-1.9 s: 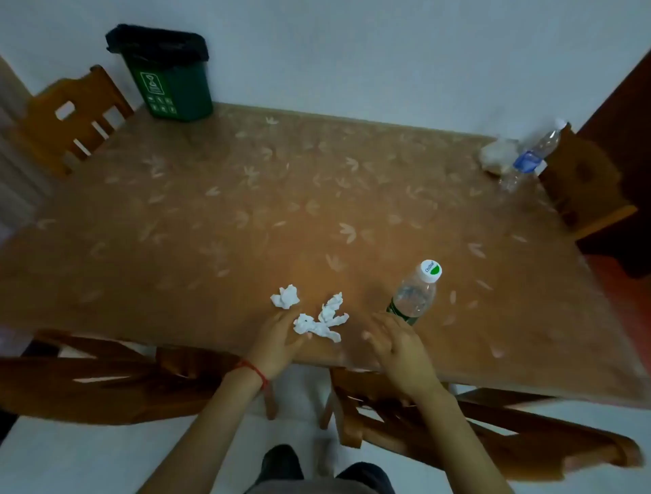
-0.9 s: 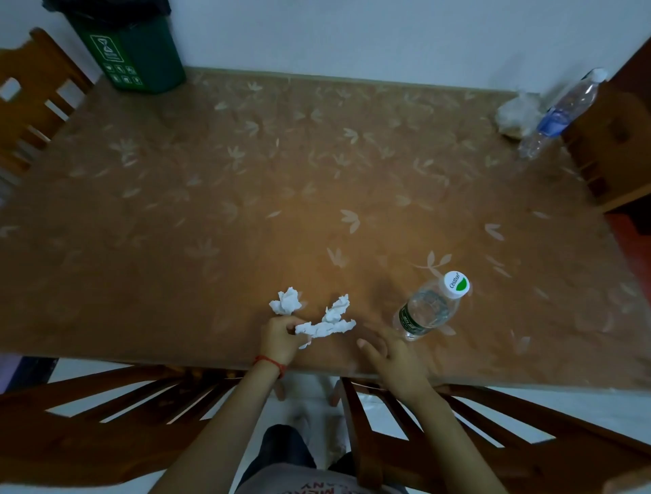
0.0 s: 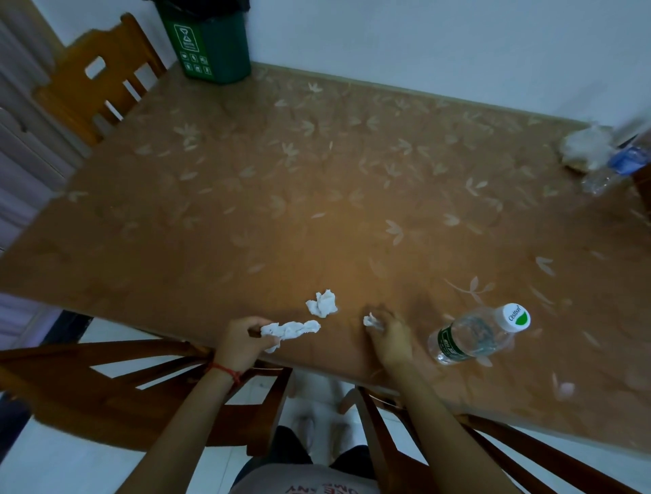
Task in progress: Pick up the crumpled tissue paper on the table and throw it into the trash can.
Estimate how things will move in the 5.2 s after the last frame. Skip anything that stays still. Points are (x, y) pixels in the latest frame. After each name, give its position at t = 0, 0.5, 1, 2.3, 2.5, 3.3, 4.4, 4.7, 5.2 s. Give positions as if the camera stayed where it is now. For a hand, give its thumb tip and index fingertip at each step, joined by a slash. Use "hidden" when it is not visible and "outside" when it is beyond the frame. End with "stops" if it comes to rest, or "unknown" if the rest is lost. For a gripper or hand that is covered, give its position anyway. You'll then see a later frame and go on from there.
long twisted white tissue: (290, 330) (281, 328) (238, 355) outside outside outside outside outside outside
crumpled white tissue: (371, 322) (360, 312) (323, 313) outside outside outside outside outside outside
left hand: (280, 340)/(281, 327) (272, 337)/(272, 326) (231, 370)/(220, 357) outside outside outside outside outside outside
right hand: (368, 326)/(368, 313) (350, 316)/(354, 308) (314, 325)/(317, 306) outside outside outside outside outside outside

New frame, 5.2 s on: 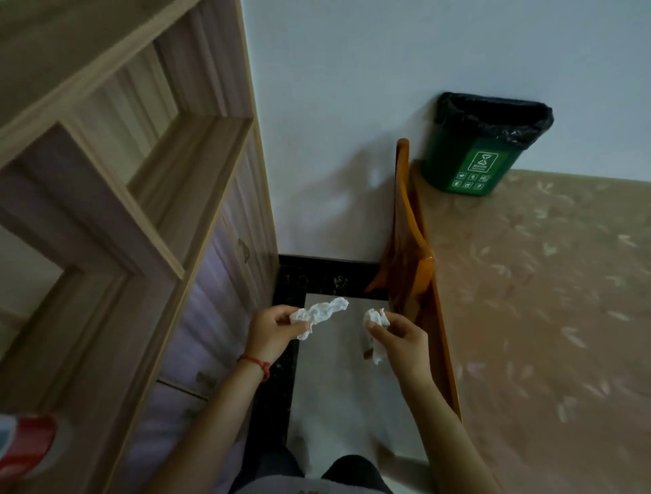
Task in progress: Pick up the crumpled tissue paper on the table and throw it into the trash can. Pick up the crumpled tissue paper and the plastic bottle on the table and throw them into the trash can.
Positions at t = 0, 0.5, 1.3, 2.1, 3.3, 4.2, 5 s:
long twisted white tissue: (318, 313) (329, 217) (382, 130) (442, 112) (470, 96) hidden hidden
crumpled white tissue: (375, 323) (378, 215) (410, 134) (466, 125) hidden hidden hidden
left hand: (317, 324)/(309, 315) (321, 228)/(320, 217) (378, 135)/(375, 132) (432, 118)/(436, 107) (459, 100)/(463, 95) (476, 104)/(480, 101) (455, 168)/(471, 170)
right hand: (368, 320)/(370, 316) (372, 213)/(372, 210) (405, 133)/(406, 130) (462, 120)/(465, 121) (473, 123)/(488, 129) (457, 147)/(470, 152) (457, 206)/(479, 216)

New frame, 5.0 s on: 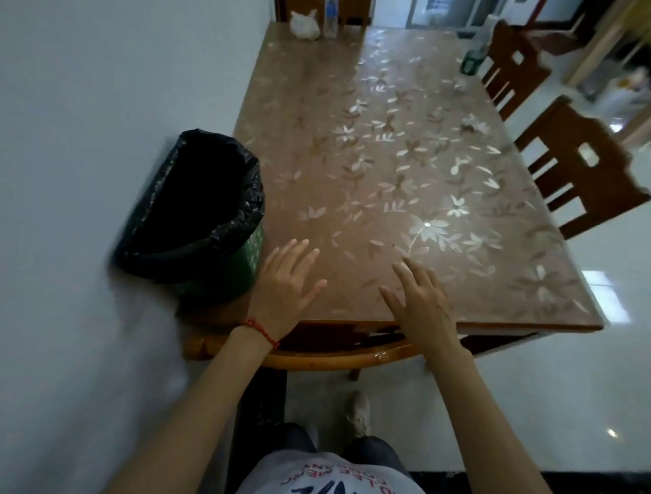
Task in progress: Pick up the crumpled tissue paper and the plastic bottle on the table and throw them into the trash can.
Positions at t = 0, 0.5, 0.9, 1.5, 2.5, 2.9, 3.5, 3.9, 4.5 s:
left hand: (323, 279)/(312, 256) (471, 312)/(465, 290) (610, 404)/(600, 377) outside outside outside outside outside outside/(647, 147)
right hand: (380, 289)/(394, 267) (523, 359)/(546, 347) outside outside outside outside outside outside outside

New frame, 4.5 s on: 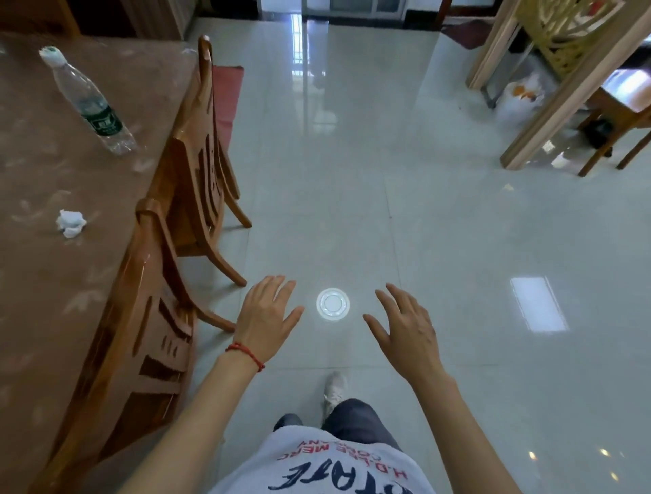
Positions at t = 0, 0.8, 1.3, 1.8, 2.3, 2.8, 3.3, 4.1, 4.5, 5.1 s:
small white tissue wad: (70, 223) (70, 223) (70, 223) (70, 223) (70, 223) (70, 223) (67, 222) (78, 226) (91, 197) (94, 179)
left hand: (301, 307)/(288, 292) (270, 136)/(260, 142) (242, 96)/(232, 115) (211, 119)/(191, 133) (153, 128)/(144, 163) (85, 160)/(70, 182) (62, 188)/(60, 202) (68, 192)/(71, 201) (80, 171)/(71, 171) (87, 153)/(85, 159)
right hand: (368, 316)/(379, 298) (313, 132)/(321, 132) (272, 87)/(276, 93) (225, 83)/(217, 88) (170, 104)/(158, 109) (112, 125)/(107, 129) (95, 129)/(92, 134) (95, 139)/(95, 146) (104, 125)/(95, 125) (76, 92)/(59, 68)

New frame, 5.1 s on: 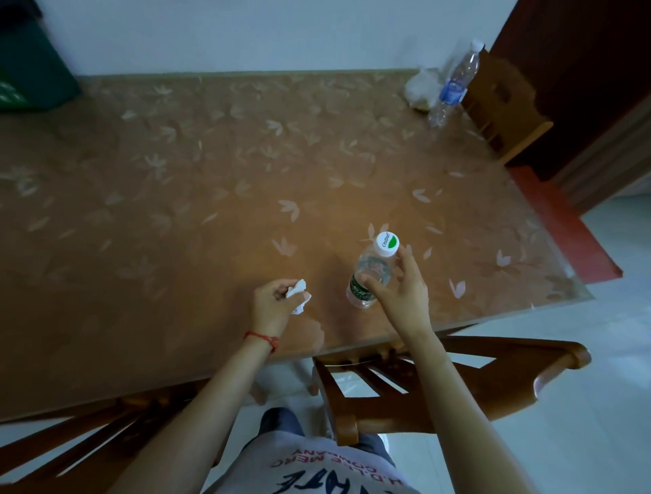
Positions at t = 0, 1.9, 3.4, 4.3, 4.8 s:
small white tissue wad: (298, 295) outside hidden hidden outside
clear plastic bottle with green label: (370, 273) outside outside outside outside
left hand: (301, 303)/(299, 299) outside unknown
right hand: (360, 275)/(388, 241) outside unknown

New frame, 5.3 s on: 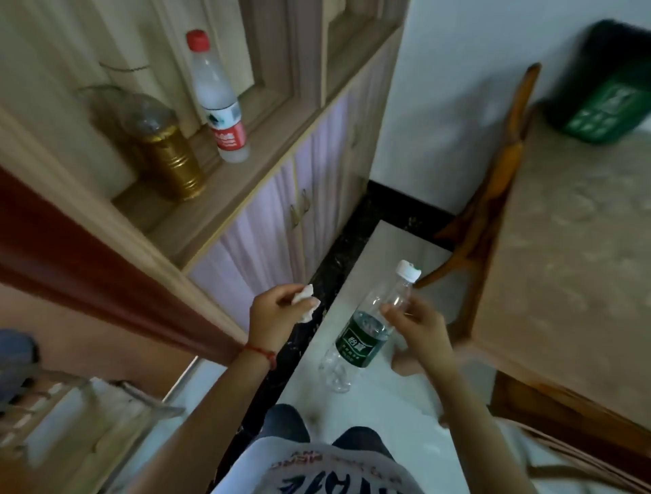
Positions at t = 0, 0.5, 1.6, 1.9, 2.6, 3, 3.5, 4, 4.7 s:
small white tissue wad: (304, 301) (362, 211) (443, 85) (456, 72) (501, 47) (542, 42) (570, 35) (572, 38) (573, 45)
clear plastic bottle with green label: (367, 329) (413, 242) (478, 93) (485, 79) (518, 51) (549, 48) (602, 39) outside outside
left hand: (313, 299)/(310, 290) (370, 211)/(369, 203) (450, 83)/(448, 79) (462, 71)/(460, 67) (507, 47)/(510, 44) (549, 43)/(555, 39) (580, 32)/(583, 32) (584, 33)/(584, 36) (585, 39)/(585, 41)
right hand: (382, 306)/(384, 297) (432, 224)/(435, 224) (492, 78)/(495, 81) (498, 67)/(501, 67) (542, 41)/(542, 45) (578, 39)/(582, 43) (637, 22)/(637, 31) outside outside

